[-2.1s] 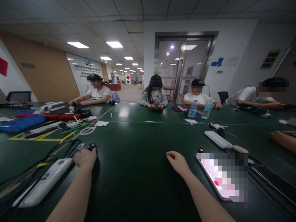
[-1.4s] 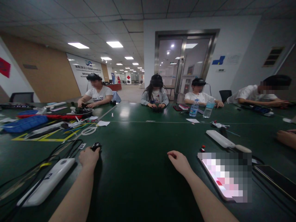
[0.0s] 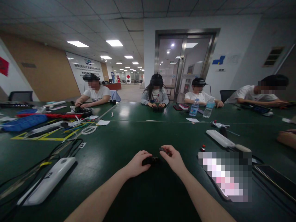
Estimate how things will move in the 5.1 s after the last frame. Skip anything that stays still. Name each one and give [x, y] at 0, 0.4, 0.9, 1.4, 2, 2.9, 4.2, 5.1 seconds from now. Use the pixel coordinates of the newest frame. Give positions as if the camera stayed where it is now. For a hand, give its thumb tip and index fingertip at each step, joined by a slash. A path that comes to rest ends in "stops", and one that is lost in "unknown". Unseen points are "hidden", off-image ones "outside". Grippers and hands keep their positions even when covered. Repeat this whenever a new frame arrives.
black wireless mouse: [150, 161] [151, 161] [151, 161] [151, 161] [151, 161] [151, 162] [99, 146] [101, 144]
small USB receiver: [161, 149] [172, 146] [172, 146] [173, 146] [161, 152] hidden hidden hidden
left hand: [149, 166]/[153, 157] [149, 166]/[154, 156] [150, 167]/[154, 157] [150, 166]/[154, 157] [149, 167]/[154, 157] [149, 167]/[156, 164] [99, 146]/[97, 144] [101, 144]/[100, 142]
right hand: [161, 152]/[161, 149] [172, 146]/[172, 145] [172, 147]/[172, 146] [173, 146]/[172, 145] [161, 155]/[160, 151] [155, 168]/[152, 162] [168, 156]/[165, 154] [168, 156]/[165, 154]

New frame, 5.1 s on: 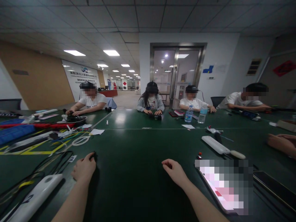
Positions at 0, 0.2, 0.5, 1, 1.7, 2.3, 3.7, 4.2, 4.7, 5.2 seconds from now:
black wireless mouse: [93, 156] [94, 156] [95, 156] [95, 155] [95, 158] [94, 158] [95, 160] [97, 160] [150, 172] [147, 172]
left hand: [93, 156]/[92, 153] [93, 156]/[92, 153] [93, 156]/[93, 153] [93, 157]/[93, 154] [93, 159]/[93, 155] [93, 158]/[94, 155] [94, 161]/[95, 157] [95, 160]/[95, 156] [148, 175]/[148, 160] [146, 177]/[147, 161]
right hand: [164, 166]/[162, 164] [164, 167]/[161, 165] [165, 167]/[162, 164] [165, 167]/[161, 164] [165, 163]/[164, 161] [166, 161]/[165, 160] [170, 154]/[166, 158] [168, 155]/[165, 159] [159, 167]/[156, 163] [151, 175]/[150, 170]

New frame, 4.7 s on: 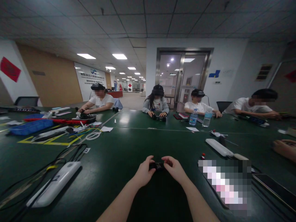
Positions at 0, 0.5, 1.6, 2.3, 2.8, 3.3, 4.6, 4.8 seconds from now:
black wireless mouse: [155, 166] [153, 166] [151, 165] [151, 165] [150, 165] [150, 166] [104, 153] [105, 153]
left hand: [154, 168]/[153, 155] [152, 170]/[153, 156] [149, 169]/[152, 159] [150, 168]/[154, 161] [150, 169]/[153, 161] [150, 169]/[153, 161] [103, 153]/[102, 150] [104, 153]/[103, 150]
right hand: [164, 162]/[161, 159] [157, 168]/[156, 164] [171, 154]/[173, 152] [168, 155]/[170, 152] [155, 170]/[152, 164] [155, 170]/[152, 165] [171, 159]/[169, 157] [170, 160]/[168, 158]

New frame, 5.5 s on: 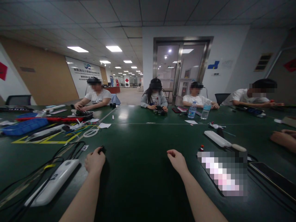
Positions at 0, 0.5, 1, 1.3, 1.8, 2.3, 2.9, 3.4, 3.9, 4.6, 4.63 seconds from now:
black wireless mouse: [102, 150] [102, 151] [102, 150] [101, 150] [101, 151] [101, 151] [101, 151] [101, 151] [98, 152] [151, 164] [151, 165]
left hand: [101, 151]/[100, 148] [101, 151]/[100, 148] [102, 152]/[99, 148] [102, 151]/[100, 148] [101, 151]/[100, 148] [102, 151]/[100, 149] [101, 151]/[100, 148] [102, 151]/[100, 149] [100, 151]/[91, 150] [151, 171]/[154, 159] [150, 171]/[153, 159]
right hand: [169, 155]/[167, 153] [169, 155]/[167, 153] [169, 155]/[167, 153] [169, 155]/[167, 153] [169, 155]/[167, 153] [169, 155]/[167, 152] [169, 155]/[167, 153] [169, 155]/[167, 153] [169, 155]/[167, 153] [163, 156]/[161, 154] [162, 157]/[160, 154]

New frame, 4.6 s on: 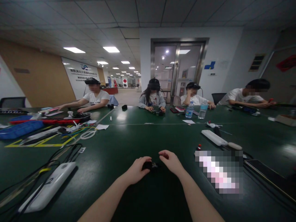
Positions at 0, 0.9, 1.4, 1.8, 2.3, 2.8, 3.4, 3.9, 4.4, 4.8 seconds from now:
right hand: [160, 157]/[158, 155] [153, 166]/[153, 163] [172, 144]/[172, 144] [172, 144]/[172, 145] [171, 145]/[171, 145] [171, 146]/[172, 146] [171, 146]/[172, 147] [170, 146]/[171, 146] [169, 146]/[170, 145] [154, 168]/[151, 164]

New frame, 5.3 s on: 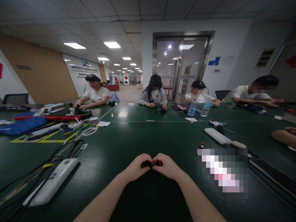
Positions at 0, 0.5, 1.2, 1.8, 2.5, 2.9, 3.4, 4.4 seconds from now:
black wireless mouse: [149, 164] [150, 164] [121, 149] [96, 149] [96, 149] [97, 148] stops
left hand: [149, 169]/[153, 164] [149, 169]/[153, 165] [119, 150]/[122, 146] [96, 148]/[95, 146] [94, 149]/[94, 147] [97, 149]/[96, 147] stops
right hand: [153, 168]/[151, 164] [154, 168]/[151, 165] [166, 153]/[164, 151] [170, 151]/[169, 149] [172, 153]/[170, 152] stops

